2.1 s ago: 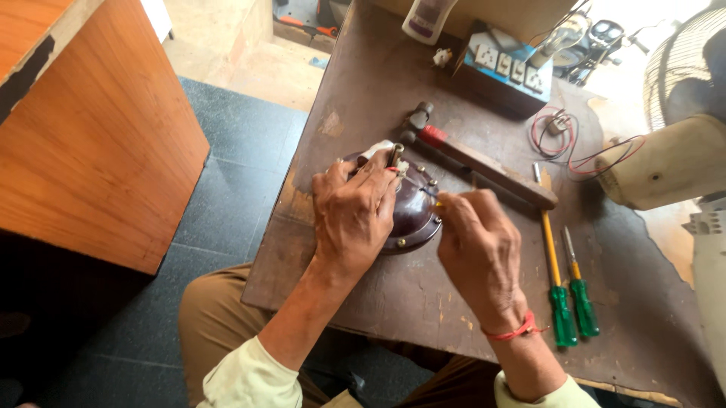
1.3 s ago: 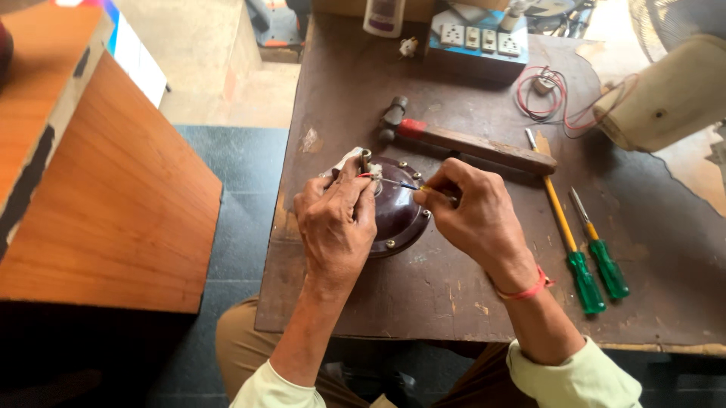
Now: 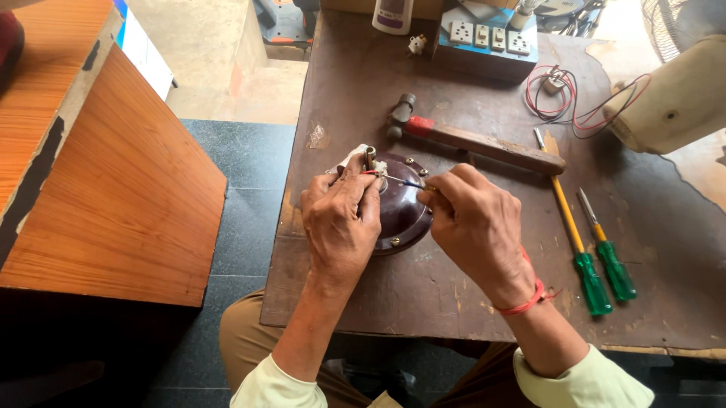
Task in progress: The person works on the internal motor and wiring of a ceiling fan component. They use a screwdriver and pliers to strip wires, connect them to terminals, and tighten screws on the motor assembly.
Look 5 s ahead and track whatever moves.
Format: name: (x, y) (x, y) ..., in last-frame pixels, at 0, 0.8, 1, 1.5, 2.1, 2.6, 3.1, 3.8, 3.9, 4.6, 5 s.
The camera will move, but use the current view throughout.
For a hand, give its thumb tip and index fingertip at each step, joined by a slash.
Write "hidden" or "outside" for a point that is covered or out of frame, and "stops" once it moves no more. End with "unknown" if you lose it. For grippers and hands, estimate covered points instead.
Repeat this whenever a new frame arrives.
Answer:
small yellow-handled screwdriver: (427, 188) (427, 175) (418, 180) (434, 178) (406, 185) (420, 181) (431, 181) (420, 187) (417, 187) (422, 181) (428, 182)
red and yellow motor wires with white terminal connector: (372, 172) (362, 165) (359, 164) (367, 164) (359, 171) (364, 167) (367, 170) (369, 167) (369, 167) (374, 158) (387, 158)
left hand: (379, 185)/(375, 176) (362, 183)/(357, 166) (362, 175)/(357, 175) (369, 180)/(363, 168) (364, 185)/(359, 176) (368, 181)/(363, 163) (372, 190)/(366, 171) (372, 184)/(369, 170) (373, 184)/(368, 171) (377, 175)/(371, 165) (392, 173)/(387, 161)
right hand: (427, 191)/(431, 185) (429, 192)/(422, 173) (416, 197)/(421, 190) (436, 193)/(429, 176) (416, 192)/(404, 185) (413, 189)/(424, 188) (425, 190)/(429, 175) (416, 191)/(428, 197) (414, 185)/(430, 194) (422, 186)/(427, 181) (432, 181)/(433, 183)

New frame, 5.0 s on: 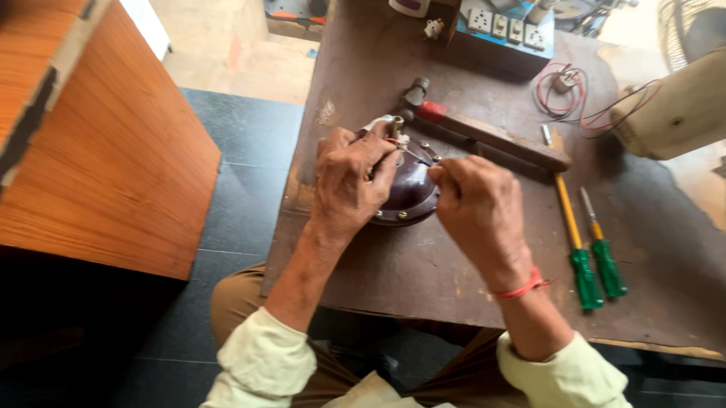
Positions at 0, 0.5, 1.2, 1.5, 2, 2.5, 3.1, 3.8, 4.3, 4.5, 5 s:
small yellow-handled screwdriver: (434, 167) (461, 213) (471, 232) (476, 242) stops
red and yellow motor wires with white terminal connector: (395, 142) (395, 153) (391, 161) (385, 168) (393, 171) (398, 165) (388, 166) (402, 155) (392, 154) (389, 156) (391, 163)
left hand: (398, 158)/(395, 144) (397, 172)/(394, 155) (335, 178)/(343, 168) (358, 195)/(373, 177) (370, 205)/(397, 188) (379, 192)/(392, 176) (381, 183)/(383, 170) (378, 173)/(383, 160) (353, 183)/(367, 163) (350, 183)/(366, 168) (374, 182)/(379, 170)
right hand: (437, 167)/(438, 169) (456, 215)/(463, 212) (452, 211)/(456, 200) (382, 207)/(386, 193) (393, 193)/(403, 186) (407, 181)/(410, 176) (399, 175)/(403, 170) (403, 169)/(404, 160) (398, 180)/(395, 169) (402, 179)/(397, 167) (403, 172)/(400, 164)

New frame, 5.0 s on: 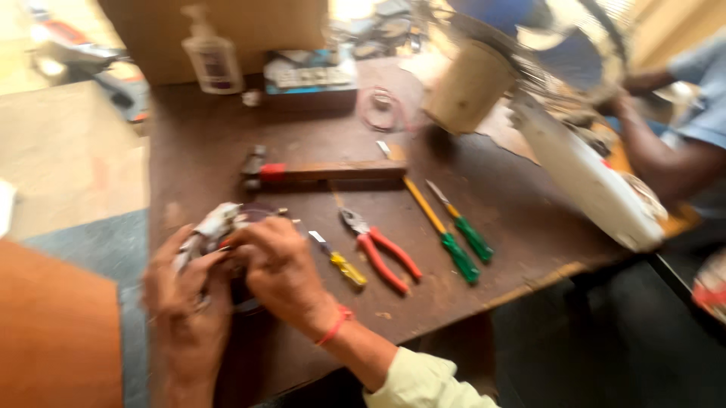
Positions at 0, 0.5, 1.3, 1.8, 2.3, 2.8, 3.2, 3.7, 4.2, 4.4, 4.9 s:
red and yellow motor wires with white terminal connector: (227, 243) (233, 240) (232, 233) (235, 233) (243, 227) (241, 231) (247, 226) (240, 226) stops
left hand: (229, 262)/(226, 250) (223, 258)/(223, 250) (231, 253)/(226, 248) (243, 265)/(233, 257) (241, 243)/(240, 233) (243, 245)/(249, 232) (247, 246)/(251, 241) (240, 244)/(236, 239) (233, 246)/(227, 234) (233, 242)/(227, 235) (235, 240)/(230, 238)
right hand: (248, 243)/(237, 239) (253, 221)/(252, 219) (261, 231)/(258, 217) (249, 240)/(247, 222) (254, 235)/(257, 218) (261, 233)/(265, 213) (267, 229)/(272, 211) (257, 233)/(261, 222) (255, 231)/(256, 214) (251, 234)/(249, 214) (249, 231)/(247, 212)

